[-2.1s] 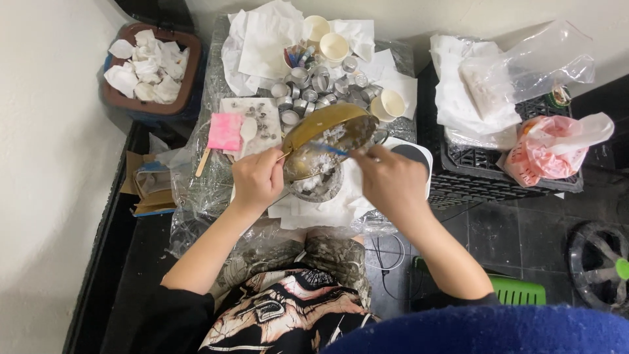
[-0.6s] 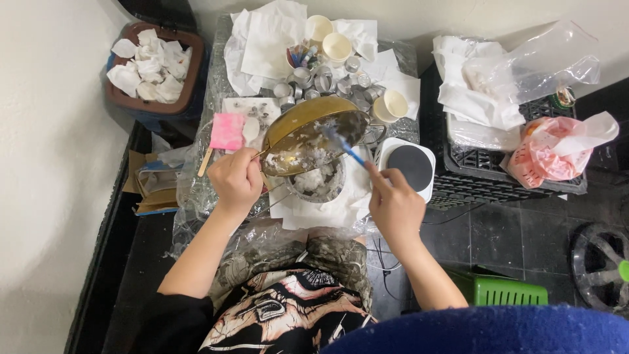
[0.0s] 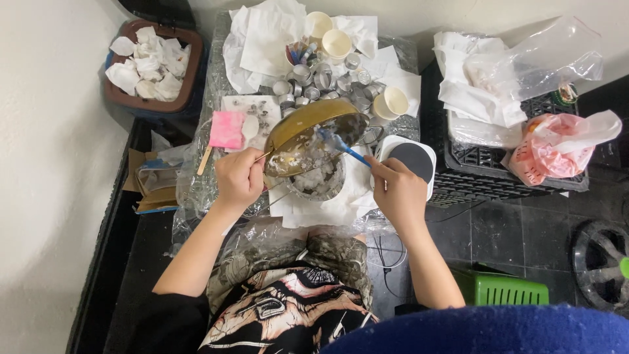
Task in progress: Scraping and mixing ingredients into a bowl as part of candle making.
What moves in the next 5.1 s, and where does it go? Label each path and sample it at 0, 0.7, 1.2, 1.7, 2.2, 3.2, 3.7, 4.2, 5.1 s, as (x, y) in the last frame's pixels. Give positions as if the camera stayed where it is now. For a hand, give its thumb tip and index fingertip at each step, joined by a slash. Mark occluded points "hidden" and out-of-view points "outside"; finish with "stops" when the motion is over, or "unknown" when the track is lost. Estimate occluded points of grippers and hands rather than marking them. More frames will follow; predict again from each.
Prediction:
gold two-handled pot: (314, 136) (309, 131) (317, 131) (322, 131) (327, 140) (302, 130) (282, 117) (286, 118) (294, 115)
blue silicone spatula: (356, 155) (357, 147) (351, 157) (352, 156) (345, 165) (345, 173) (350, 168) (361, 162) (345, 169)
left hand: (256, 159)/(260, 160) (248, 158)/(255, 159) (248, 160)/(254, 161) (255, 160)/(263, 159) (262, 155)/(267, 159) (236, 146)/(243, 144) (215, 141)/(228, 138) (222, 141)/(233, 143) (236, 148)/(244, 150)
right hand: (377, 169)/(366, 160) (377, 166)/(368, 154) (373, 175)/(364, 162) (376, 175)/(364, 159) (366, 174)/(356, 166) (370, 184)/(360, 173) (373, 187)/(364, 173) (383, 184)/(378, 169) (363, 190)/(360, 175)

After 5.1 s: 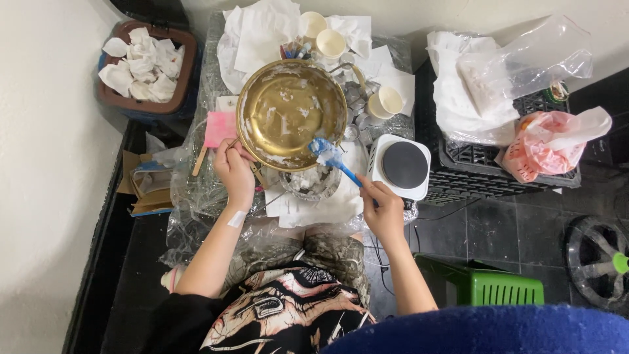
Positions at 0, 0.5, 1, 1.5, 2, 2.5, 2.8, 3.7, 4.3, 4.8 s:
gold two-handled pot: (292, 115) (293, 119) (311, 132) (323, 147) (279, 118) (233, 96) (263, 78) (414, 148) stops
blue silicone spatula: (343, 168) (351, 167) (353, 161) (339, 176) (356, 172) (355, 172) (347, 177) (337, 184) (336, 176) (329, 175)
left hand: (234, 148)/(243, 150) (231, 153)/(240, 153) (245, 169)/(252, 169) (257, 166)/(265, 170) (209, 153)/(218, 149) (199, 158)/(201, 156) (223, 139)/(222, 121) (373, 127)/(373, 135) (318, 155)/(312, 147) (318, 164)/(311, 159)
right hand: (362, 189)/(358, 175) (368, 188)/(364, 173) (369, 179)/(363, 166) (368, 192)/(356, 182) (378, 186)/(372, 174) (371, 197)/(369, 183) (364, 206)/(363, 191) (347, 212)/(346, 193) (340, 206)/(344, 186) (334, 208)/(338, 187)

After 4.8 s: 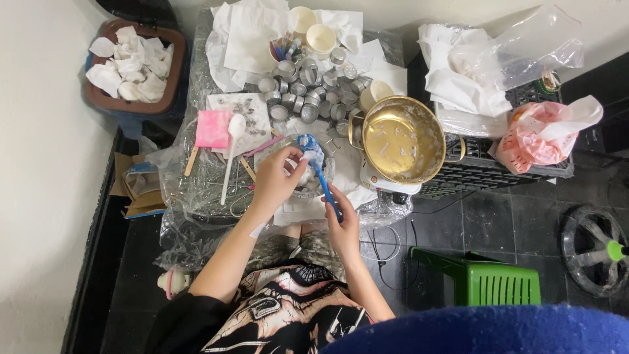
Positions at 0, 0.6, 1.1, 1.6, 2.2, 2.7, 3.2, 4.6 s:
blue silicone spatula: (319, 173) (324, 176) (337, 172) (330, 179) (330, 178) (332, 176) (342, 172) (327, 172)
left hand: (307, 162)/(301, 157) (308, 174)/(303, 166) (296, 173)/(292, 165) (310, 173)/(320, 155) (310, 173)/(313, 159) (311, 171)/(310, 162) (310, 169)/(306, 163) (312, 166)/(309, 161)
right hand: (326, 205)/(330, 185) (331, 201)/(332, 183) (344, 198)/(349, 182) (340, 200)/(342, 189) (342, 199)/(344, 188) (345, 198)/(346, 186) (353, 193)/(355, 183) (337, 195)/(339, 184)

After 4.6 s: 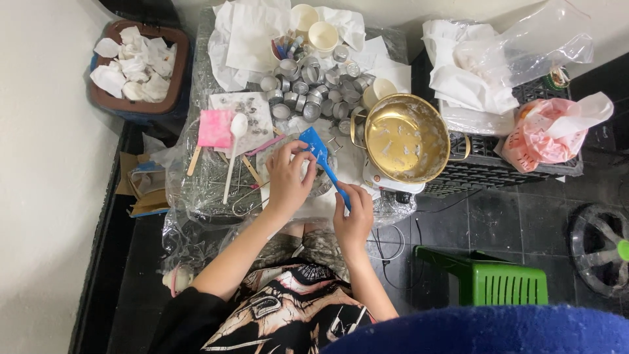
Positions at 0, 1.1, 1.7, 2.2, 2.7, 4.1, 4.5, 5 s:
blue silicone spatula: (328, 171) (330, 173) (328, 176) (333, 179) (335, 180) (340, 178) (358, 174) (359, 179)
left hand: (313, 165)/(311, 160) (303, 157)/(297, 153) (307, 163)/(293, 143) (310, 153)/(301, 141) (315, 157)/(317, 151) (298, 154)/(301, 148) (304, 161)/(304, 159) (301, 171)/(289, 172)
right hand: (339, 194)/(341, 183) (340, 194)/(344, 185) (347, 194)/(348, 184) (340, 196)/(348, 187) (342, 196)/(350, 187) (346, 197)/(354, 188) (366, 195)/(371, 185) (371, 196)/(380, 187)

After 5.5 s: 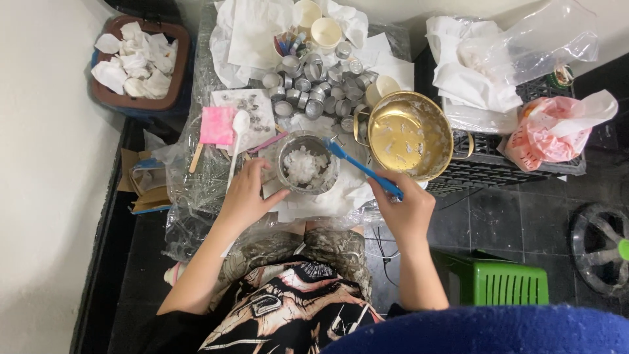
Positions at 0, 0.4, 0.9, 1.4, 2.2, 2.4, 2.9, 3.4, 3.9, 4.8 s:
blue silicone spatula: (365, 169) (349, 161) (354, 168) (357, 170) (350, 164) (332, 164) (341, 160) (342, 164) (337, 165) (350, 180)
left hand: (285, 193)/(266, 166) (282, 192)/(277, 175) (290, 190)/(281, 175) (294, 190)/(287, 175) (293, 193)/(286, 178) (293, 194)/(287, 178) (294, 195)/(287, 178) (295, 196)/(287, 180) (297, 196)/(291, 178) (301, 194)/(293, 177)
right hand: (372, 179)/(382, 171) (360, 173)/(364, 162) (366, 176)/(377, 165) (364, 165)/(384, 152) (360, 153)/(356, 158) (332, 152)/(332, 156) (346, 146)/(342, 151) (343, 153)/(343, 158) (343, 158)/(341, 158) (365, 186)/(357, 177)

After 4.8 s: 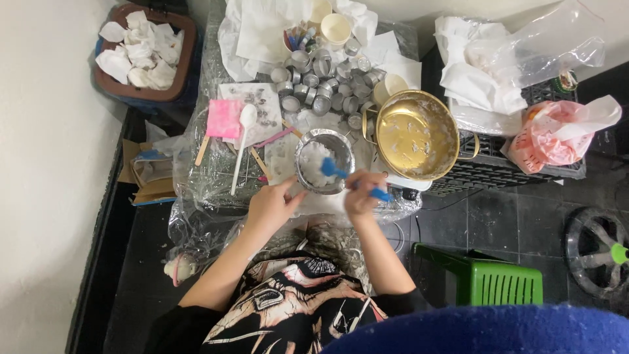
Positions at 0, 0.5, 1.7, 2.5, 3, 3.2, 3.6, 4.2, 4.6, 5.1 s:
blue silicone spatula: (355, 182) (344, 173) (356, 159) (358, 173) (350, 172) (355, 168) (368, 170) (361, 188) (363, 175) (351, 169)
right hand: (370, 188)/(362, 178) (357, 165)/(352, 166) (357, 147)/(353, 153) (366, 165)/(365, 170) (361, 167)/(357, 169) (361, 165)/(358, 165) (365, 169)/(363, 168) (379, 176)/(360, 189) (397, 172)/(379, 176) (363, 162)/(355, 167)

